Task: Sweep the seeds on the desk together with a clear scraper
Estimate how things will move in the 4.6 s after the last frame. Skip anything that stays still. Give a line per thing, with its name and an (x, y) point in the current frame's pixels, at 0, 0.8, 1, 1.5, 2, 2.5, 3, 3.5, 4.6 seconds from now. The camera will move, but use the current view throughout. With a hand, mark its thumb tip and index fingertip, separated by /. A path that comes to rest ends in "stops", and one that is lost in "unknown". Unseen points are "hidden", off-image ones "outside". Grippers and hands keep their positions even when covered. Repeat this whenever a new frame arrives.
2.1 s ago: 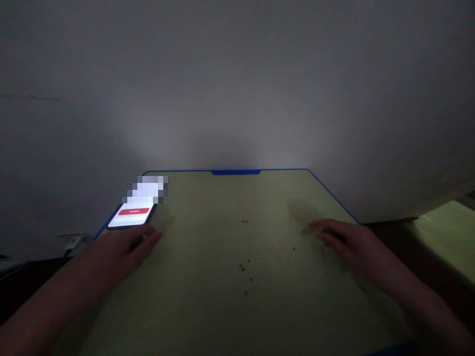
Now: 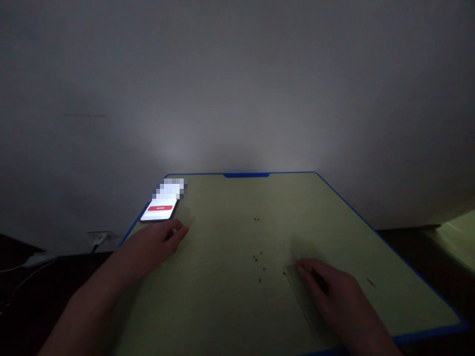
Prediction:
clear plastic scraper: (304, 301) (293, 304) (289, 304) (284, 301) (277, 295) (281, 292) (276, 291) (298, 285) (264, 208)
small dark seed: (284, 273) (265, 271) (265, 271) (265, 271) (259, 271) stops
right hand: (302, 270)/(292, 267) (291, 277)/(280, 273) (286, 278)/(275, 275) (286, 272)/(276, 270) (276, 266)/(267, 265) (282, 262)/(273, 260) (276, 265)/(264, 261) (297, 259)/(289, 257) (259, 194)/(255, 198)

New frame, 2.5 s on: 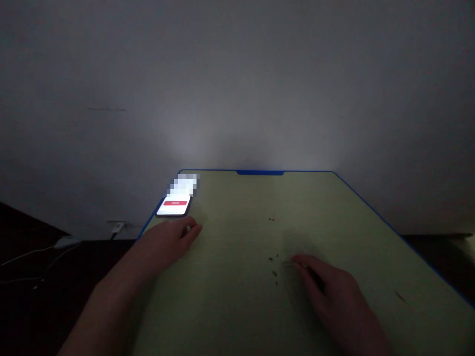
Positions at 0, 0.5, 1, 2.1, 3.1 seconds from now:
clear plastic scraper: (298, 296) (293, 295) (317, 291) (280, 207) (284, 207)
right hand: (300, 265)/(289, 261) (294, 268)/(280, 263) (317, 263)/(306, 259) (275, 192)/(270, 196) (283, 193)/(279, 196)

